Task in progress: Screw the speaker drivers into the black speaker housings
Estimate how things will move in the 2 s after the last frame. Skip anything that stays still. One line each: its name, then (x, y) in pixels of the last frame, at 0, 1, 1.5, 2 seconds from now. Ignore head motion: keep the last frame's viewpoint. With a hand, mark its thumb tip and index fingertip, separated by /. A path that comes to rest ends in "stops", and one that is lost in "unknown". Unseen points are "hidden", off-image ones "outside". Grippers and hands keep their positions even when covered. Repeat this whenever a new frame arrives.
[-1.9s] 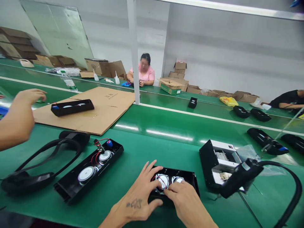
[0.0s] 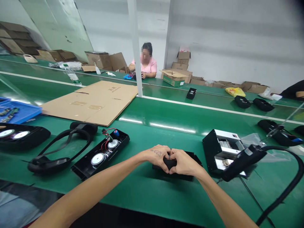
black speaker housing with two drivers: (176, 165) (178, 169) (178, 173) (175, 170)
left hand: (170, 174)/(163, 167) (167, 183)/(168, 174) (165, 182)/(165, 179) (166, 183)/(169, 170)
right hand: (169, 174)/(173, 168) (172, 181)/(168, 179) (174, 184)/(169, 185) (184, 170)/(179, 173)

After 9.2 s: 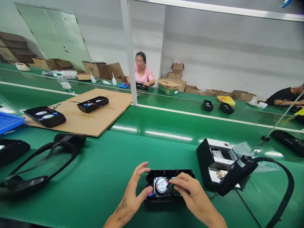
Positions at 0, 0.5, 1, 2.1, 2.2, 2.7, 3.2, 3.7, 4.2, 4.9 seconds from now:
black speaker housing with two drivers: (170, 186) (172, 185) (172, 186) (171, 177) (172, 178) (172, 177) (172, 177) (172, 178) (174, 186) (178, 185)
black electric screwdriver: (236, 175) (236, 175) (236, 175) (236, 175) (236, 175) (236, 175) (236, 175) (236, 175) (236, 176) (259, 168)
left hand: (151, 186)/(152, 172) (154, 205)/(162, 195) (158, 206)/(165, 196) (163, 192)/(161, 180) (162, 192)/(162, 180) (166, 191)/(162, 180) (165, 193)/(158, 183) (164, 197)/(160, 189) (164, 207)/(160, 201) (169, 205)/(164, 198)
right hand: (175, 184)/(169, 183) (170, 193)/(165, 201) (173, 200)/(162, 201) (166, 187)/(163, 180) (166, 187)/(163, 180) (166, 186)/(162, 178) (167, 188)/(162, 179) (168, 189)/(163, 184) (224, 173)/(227, 173) (234, 158)/(242, 162)

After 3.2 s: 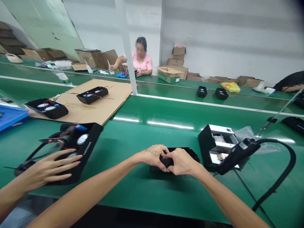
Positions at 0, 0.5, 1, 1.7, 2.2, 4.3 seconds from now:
black speaker housing with two drivers: (174, 160) (174, 161) (176, 168) (180, 167) stops
black electric screwdriver: (237, 156) (237, 156) (236, 157) (262, 149) (281, 156) hidden
left hand: (168, 173)/(161, 166) (167, 177)/(163, 170) (167, 185)/(163, 180) (171, 184)/(167, 178) (171, 184)/(168, 178) (171, 177)/(168, 175)
right hand: (169, 169)/(164, 162) (171, 171)/(165, 166) (224, 155)/(227, 156) (235, 142)/(243, 145) (249, 145)/(261, 144) unknown

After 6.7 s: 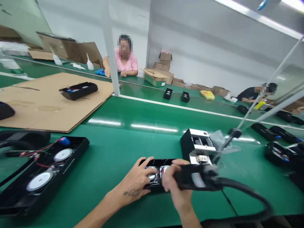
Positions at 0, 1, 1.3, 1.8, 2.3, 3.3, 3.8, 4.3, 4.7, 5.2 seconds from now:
black electric screwdriver: (191, 177) (224, 197) (223, 197) (220, 203) (223, 205) (228, 207) (222, 196) (217, 185) (206, 178) (207, 183)
left hand: (151, 192)/(153, 185) (162, 219)/(162, 213) (161, 218)/(161, 208) (163, 214)/(157, 212) (165, 207)/(157, 209) (166, 212)/(159, 211) (170, 227)/(163, 199) (160, 190)/(157, 188) stops
right hand: (181, 169)/(187, 162) (207, 190)/(212, 173) (207, 190)/(210, 173) (206, 195)/(211, 181) (210, 197)/(218, 184) (216, 201)/(222, 185) unknown

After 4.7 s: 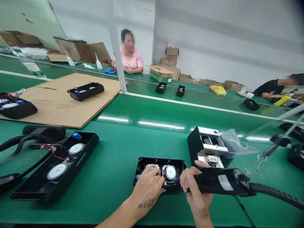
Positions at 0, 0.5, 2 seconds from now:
black electric screwdriver: (216, 181) (217, 186) (222, 189)

